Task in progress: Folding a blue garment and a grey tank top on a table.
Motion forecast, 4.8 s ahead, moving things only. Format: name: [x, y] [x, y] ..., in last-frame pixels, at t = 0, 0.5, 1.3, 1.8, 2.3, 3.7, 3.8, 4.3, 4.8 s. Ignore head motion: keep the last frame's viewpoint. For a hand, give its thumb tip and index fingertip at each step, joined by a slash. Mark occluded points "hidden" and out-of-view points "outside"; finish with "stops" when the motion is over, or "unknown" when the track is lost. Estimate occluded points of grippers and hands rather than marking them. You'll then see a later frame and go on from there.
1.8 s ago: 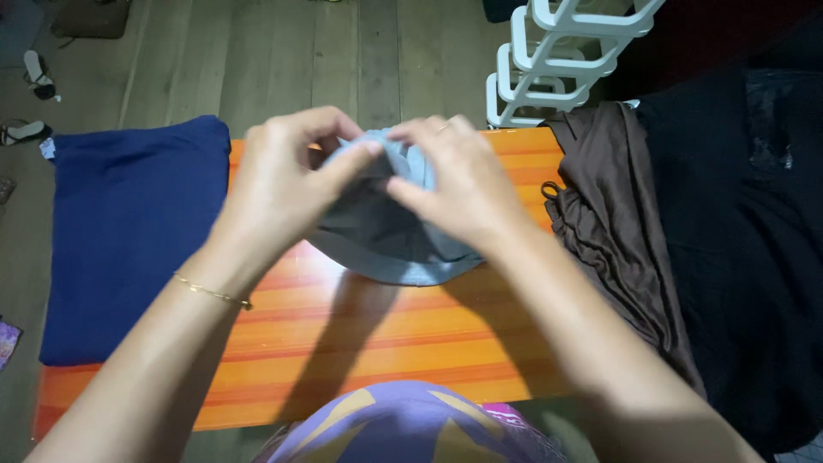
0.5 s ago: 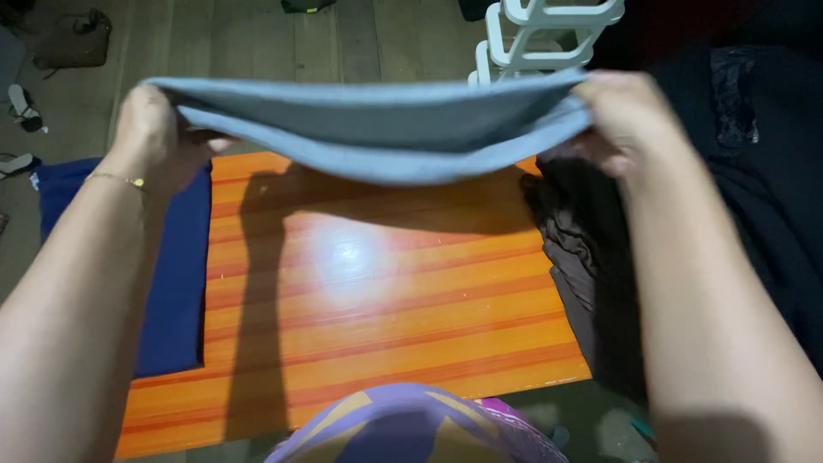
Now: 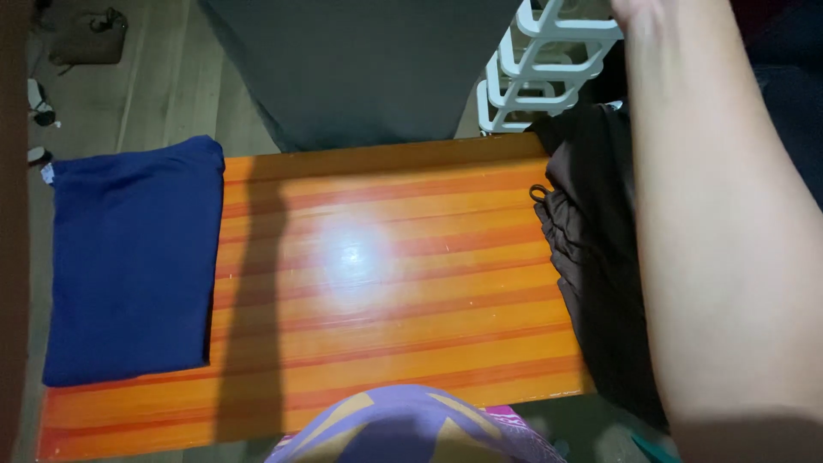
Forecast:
grey tank top: [386, 98] [376, 71] [378, 169] [374, 58] [382, 47] [364, 189] [365, 189] [362, 126] [326, 85]

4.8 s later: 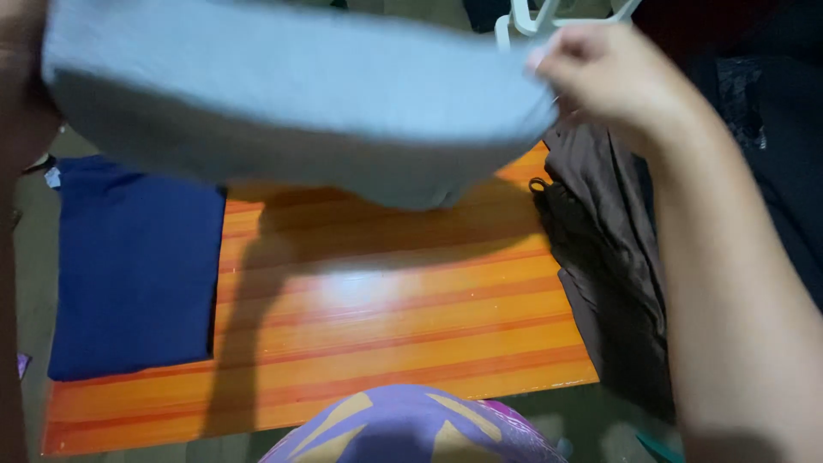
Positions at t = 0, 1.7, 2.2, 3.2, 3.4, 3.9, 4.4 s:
grey tank top: [309, 103] [365, 128] [382, 208] [360, 209] [519, 194] stops
left hand: [32, 26]/[72, 29] [61, 226]/[76, 207] [146, 298]/[159, 281] [490, 257]/[494, 236] [586, 272]/[592, 259] outside outside
right hand: [537, 40]/[534, 46] [578, 186]/[549, 166] [573, 267]/[529, 248] [551, 271]/[543, 261] [640, 264]/[635, 270] outside outside

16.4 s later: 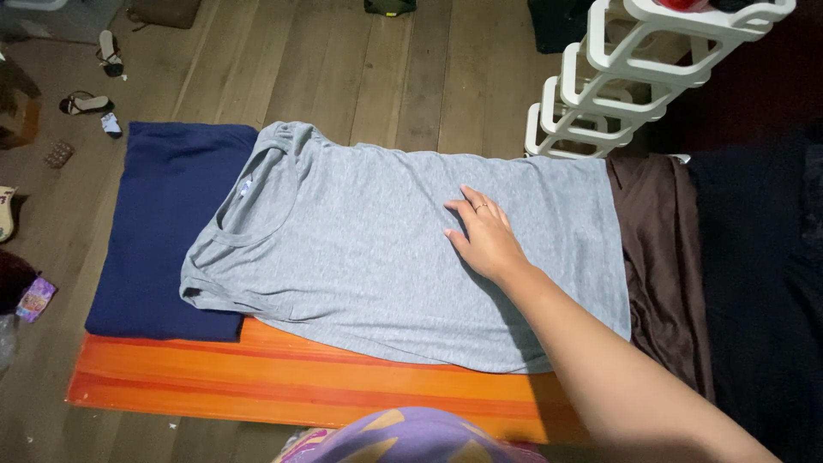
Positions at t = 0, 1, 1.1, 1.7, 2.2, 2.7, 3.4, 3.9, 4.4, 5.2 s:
grey tank top: [411, 251] [411, 251] [411, 251] [411, 251] [411, 251] [411, 251] [411, 251] [408, 244] [405, 243] [409, 227]
white tissue: hidden [102, 356] [113, 356] [150, 367] stops
right hand: [448, 233]/[450, 206] [443, 230]/[444, 204] [443, 231]/[444, 204] [466, 232]/[472, 204] [575, 253]/[621, 233] [456, 352]/[459, 308] [442, 377]/[446, 350] [445, 350]/[450, 347] [444, 356]/[450, 327] [557, 285]/[549, 267]

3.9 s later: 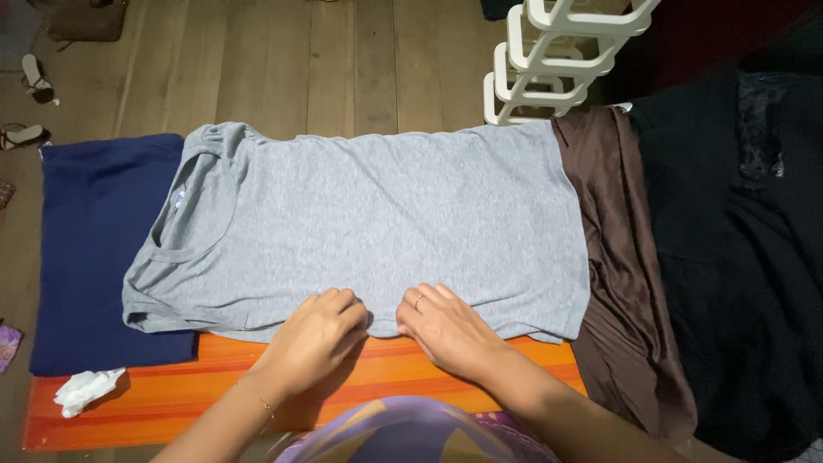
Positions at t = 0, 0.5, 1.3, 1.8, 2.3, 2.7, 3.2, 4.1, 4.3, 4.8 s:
grey tank top: [363, 231] [359, 231] [361, 214] [366, 186] [335, 142] [342, 221] [336, 221] [341, 217] [344, 208] [337, 224]
left hand: [364, 338]/[358, 328] [356, 326]/[343, 300] [322, 283]/[305, 255] [150, 177]/[154, 163] [70, 230]/[81, 215] [183, 294]/[177, 263] [252, 291]/[241, 297] [227, 271]/[221, 280] [208, 265]/[205, 274] [244, 306]/[235, 309]
right hand: [401, 330]/[406, 326] [400, 336]/[403, 307] [504, 250]/[494, 233] [577, 170]/[557, 152] [614, 181]/[577, 132] [514, 288]/[511, 259] [529, 260]/[557, 223] [567, 220]/[566, 223] [581, 204]/[575, 207] [515, 275]/[527, 283]

